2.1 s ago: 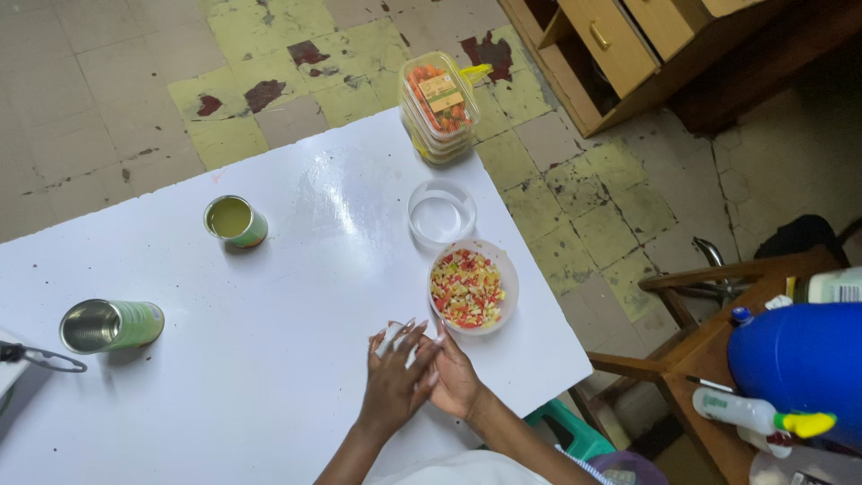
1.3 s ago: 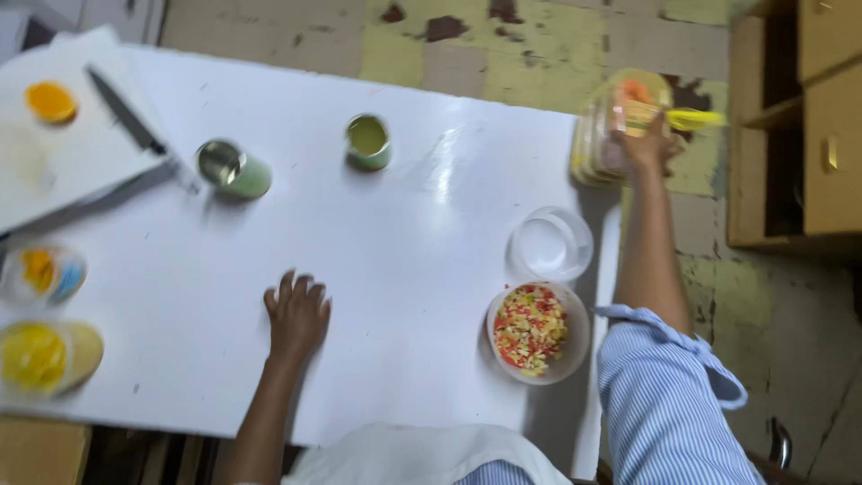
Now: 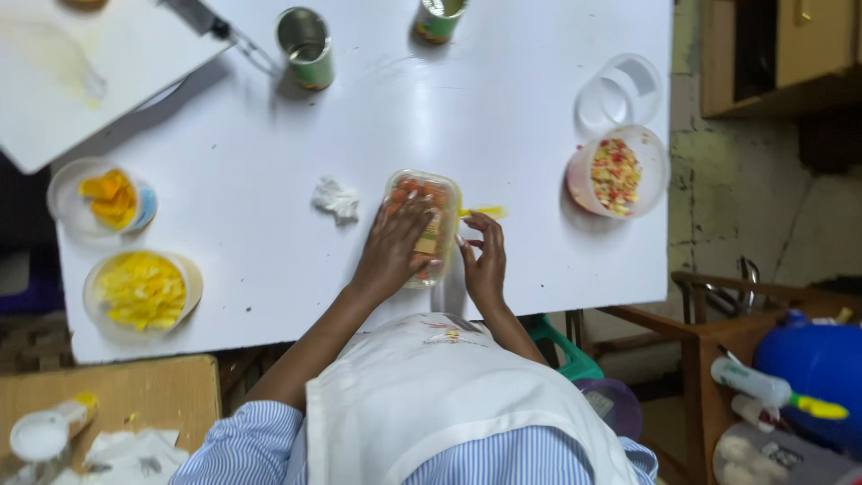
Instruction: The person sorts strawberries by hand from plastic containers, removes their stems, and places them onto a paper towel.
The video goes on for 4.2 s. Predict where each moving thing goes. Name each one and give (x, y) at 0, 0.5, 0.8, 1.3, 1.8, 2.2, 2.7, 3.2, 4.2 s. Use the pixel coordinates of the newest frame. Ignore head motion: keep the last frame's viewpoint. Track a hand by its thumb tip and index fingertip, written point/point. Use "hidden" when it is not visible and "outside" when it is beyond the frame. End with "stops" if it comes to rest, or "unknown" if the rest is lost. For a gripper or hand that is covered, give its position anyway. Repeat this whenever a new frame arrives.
plastic tub of chopped apples: (620, 172) (613, 171) (593, 185) (386, 204) (189, 204) (190, 200) (182, 201) (177, 194) (177, 194)
empty clear plastic tub: (620, 96) (620, 96) (620, 96) (620, 96) (620, 96) (620, 96) (609, 104) (454, 121) (29, 47)
yellow mesh net bag: (471, 213) (461, 219) (465, 238) (463, 230) (462, 223) stops
clear strawberry punnet: (419, 226) (405, 225) (399, 230) (409, 235) stops
left hand: (434, 263)/(435, 214) (417, 240)/(417, 238) (459, 267)/(439, 238) (357, 277)/(309, 211) (206, 250)/(154, 251) (191, 240)/(162, 253) (217, 250)/(166, 273) (234, 257)/(214, 247) (90, 90)/(30, 120)
right hand: (459, 238)/(467, 220) (611, 208)/(606, 211) (603, 227)/(591, 230) (460, 241)/(446, 207) (537, 184)/(532, 163) (581, 151)/(572, 148) (616, 123)/(590, 123) (489, 156)/(479, 126) (464, 241)/(472, 212)

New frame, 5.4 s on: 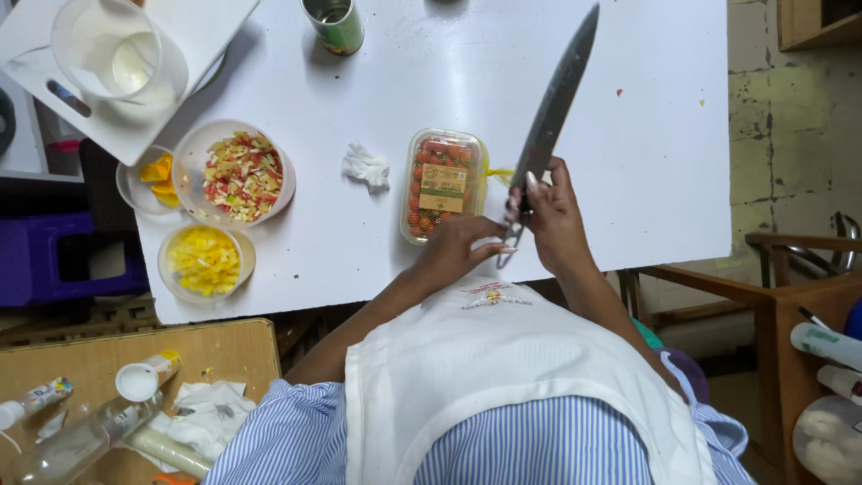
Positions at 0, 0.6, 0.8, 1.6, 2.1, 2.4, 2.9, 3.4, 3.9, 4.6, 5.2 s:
large kitchen knife: (547, 132) (521, 253) (487, 215) (624, 191) (622, 200) stops
yellow mesh net bag: (494, 174) (499, 176) (507, 179) (501, 169) (498, 171) (505, 189) (469, 197) (481, 183) (461, 189) (480, 186) (474, 193)
clear strawberry punnet: (443, 186) (455, 187) (462, 197) (453, 192) (450, 186) (453, 200) (428, 233) (442, 231) (560, 169) (586, 164) (586, 164)
clear strawberry punnet: hidden hidden hidden hidden hidden hidden hidden (412, 176) (428, 210) (414, 224) (520, 124)
left hand: (510, 251)/(506, 239) (459, 198)/(454, 193) (479, 212)/(470, 207) (459, 206)/(458, 191) (444, 248)/(450, 228) (440, 257)/(438, 246) (364, 219)/(362, 213) (393, 198)/(390, 193) (392, 182)/(394, 180) (387, 207)/(387, 215) (422, 224)/(391, 198)
right hand: (530, 178)/(527, 163) (535, 262)/(551, 280) (499, 233)/(510, 242) (632, 214)/(631, 210) (468, 253)/(460, 208) (471, 257)/(482, 250) (550, 218)/(552, 216) (466, 239)/(479, 251) (579, 179)/(587, 193) (467, 243)/(478, 235) (546, 144)/(555, 136)

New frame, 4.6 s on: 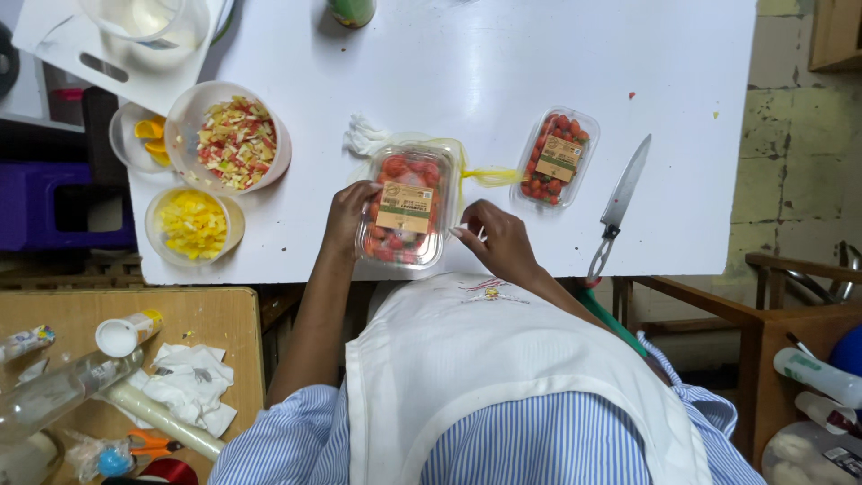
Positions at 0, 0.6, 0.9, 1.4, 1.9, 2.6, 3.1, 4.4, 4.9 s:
yellow mesh net bag: (471, 172) (468, 180) (462, 185) (479, 151) (456, 186) (464, 188) (356, 256) hidden hidden
clear strawberry punnet: (405, 206) (524, 114) (496, 115) stops
clear strawberry punnet: hidden (421, 191) (423, 195) (432, 212) (573, 145) stops
clear strawberry punnet: hidden hidden hidden hidden (437, 193) (442, 215) (464, 250) (432, 188) (415, 165)
left hand: (376, 185)/(376, 193) (413, 206)/(384, 177) (407, 202)/(391, 207) (386, 196)/(400, 189) (426, 207)/(408, 205) (417, 223)/(426, 215) (324, 282)/(315, 259) (403, 185)/(433, 185) (350, 178)/(411, 151)
right hand: (453, 230)/(465, 223) (547, 136)/(557, 129) (513, 161)/(522, 140) (452, 223)/(450, 220) (583, 165)/(602, 162) (465, 225)/(473, 217) (480, 226)/(469, 195) (503, 180)/(497, 173) (465, 226)/(486, 185)

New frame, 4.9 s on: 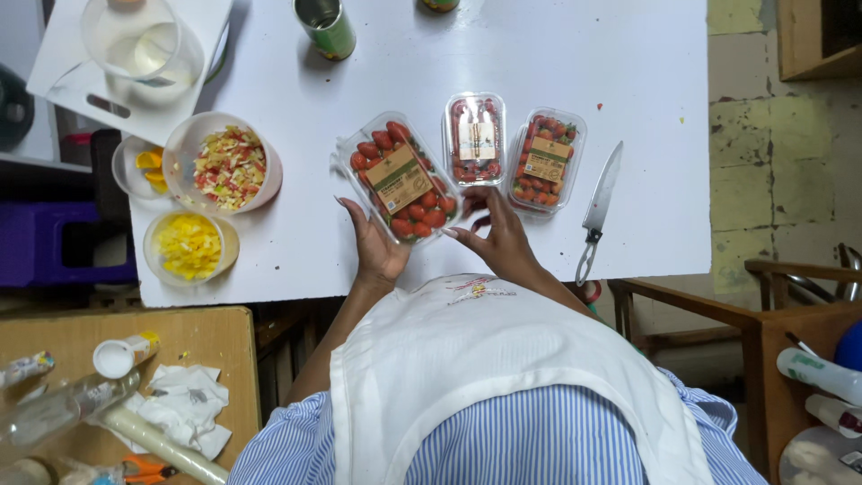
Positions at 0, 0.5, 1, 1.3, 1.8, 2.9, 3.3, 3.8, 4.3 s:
clear strawberry punnet: (399, 179) (420, 168) (415, 170) (418, 160) (416, 161) (438, 169) (466, 202) (434, 222) (393, 159)
clear plastic punnet lid: hidden hidden hidden hidden hidden (442, 174) (527, 146) (579, 85) (609, 81)
left hand: (338, 193)/(395, 167) (394, 190)/(429, 169) (388, 188)/(422, 161) (393, 188)/(413, 155) (391, 192)/(412, 152) (462, 210)/(448, 173) (464, 232)/(452, 190) (400, 205)/(388, 172) (384, 154)/(369, 133)
right hand: (448, 233)/(465, 194) (423, 259)/(429, 191) (451, 225)/(444, 196) (471, 219)/(497, 184) (465, 226)/(477, 216) (512, 200)/(504, 172) (586, 148)/(577, 138) (637, 76)/(621, 88) (625, 124)/(619, 128)

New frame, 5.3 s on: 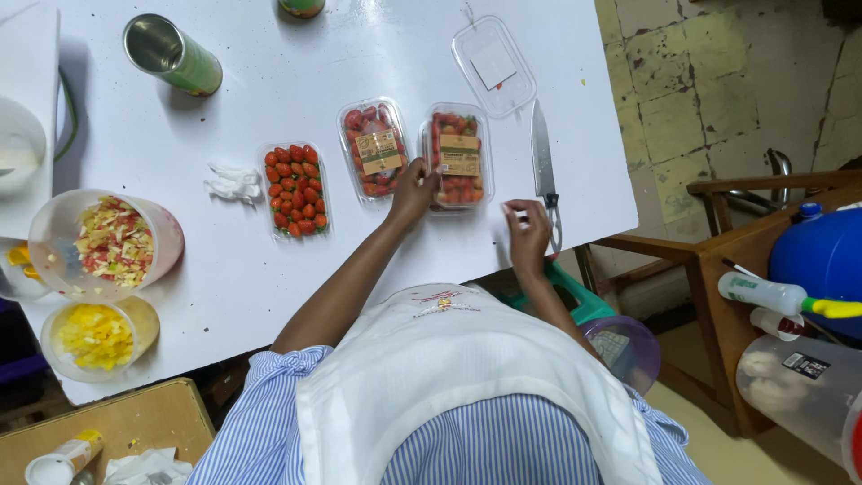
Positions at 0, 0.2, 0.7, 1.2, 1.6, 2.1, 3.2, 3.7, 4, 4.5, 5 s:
clear strawberry punnet: (374, 148) (374, 148) (374, 148) (374, 148) (374, 148) (374, 148) (387, 102) (424, 92) (364, 163) (291, 169) (307, 190)
clear strawberry punnet: (458, 158) (459, 154) (395, 158) (321, 196) (331, 195) (386, 266) (336, 208) (365, 164) (361, 151) stops
clear plastic punnet lid: hidden hidden hidden (336, 188) (361, 181) (483, 91) (525, 69) stops
clear plastic punnet lid: hidden hidden hidden hidden hidden hidden hidden hidden hidden (305, 162) (322, 183)
left hand: (447, 172)/(434, 184) (445, 178)/(437, 187) (367, 191)/(368, 172) (234, 239)/(347, 184) (298, 216)/(361, 200) (353, 274)/(428, 251) (316, 195)/(312, 175) (357, 167)/(324, 137) (304, 158)/(372, 163) (253, 182)/(322, 159) (255, 216)/(326, 190)
right hand: (503, 208)/(506, 204) (477, 199)/(495, 188) (450, 216)/(464, 214) (430, 221)/(434, 225) (453, 220)/(444, 236) (546, 16)/(544, 39) (399, 150)/(378, 122) (447, 139)/(435, 107) (401, 208)/(378, 198) (367, 224)/(389, 194) (405, 224)/(410, 222)

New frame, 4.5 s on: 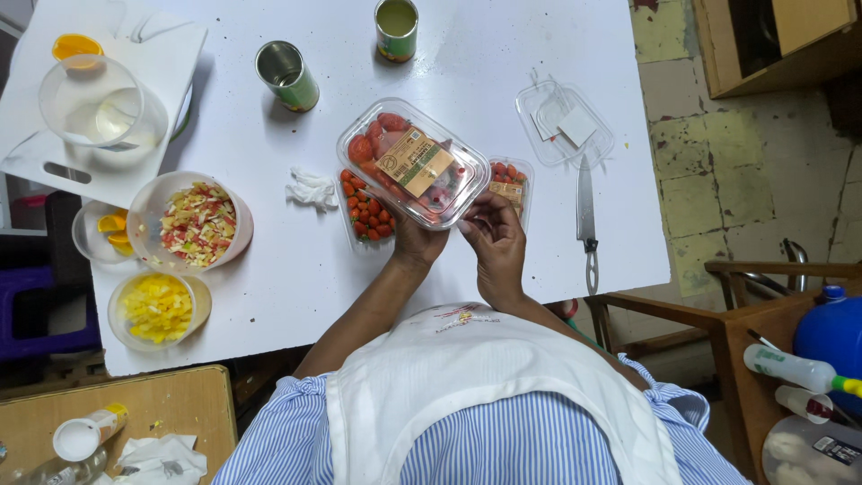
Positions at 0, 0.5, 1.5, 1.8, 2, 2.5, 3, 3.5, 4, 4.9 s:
clear strawberry punnet: (508, 187) (508, 187) (508, 187) (519, 198) (546, 190) (630, 196) (521, 165) (441, 191) (477, 207) (560, 217)
clear strawberry punnet: (412, 162) (422, 184) (437, 243) (433, 217) (466, 182) (503, 172) (503, 159) stops
clear plastic punnet lid: (415, 162) (427, 180) (596, 98) (583, 110) stops
left hand: (378, 168)/(431, 160) (380, 193)/(435, 184) (413, 242)/(443, 222) (420, 214)/(410, 195) (470, 175)/(446, 162) (490, 180)/(478, 146) (409, 167)/(453, 137) (361, 186)/(402, 143) (372, 191)/(424, 155) (429, 159)/(501, 139)
right hand: (456, 221)/(477, 200) (488, 226)/(491, 227) (646, 115)/(627, 117) (521, 207)/(528, 213) (532, 206)/(538, 218) (618, 231)/(615, 240) (544, 201)/(549, 194) (483, 225)/(501, 205) (505, 234)/(516, 240) (541, 239)/(540, 228)

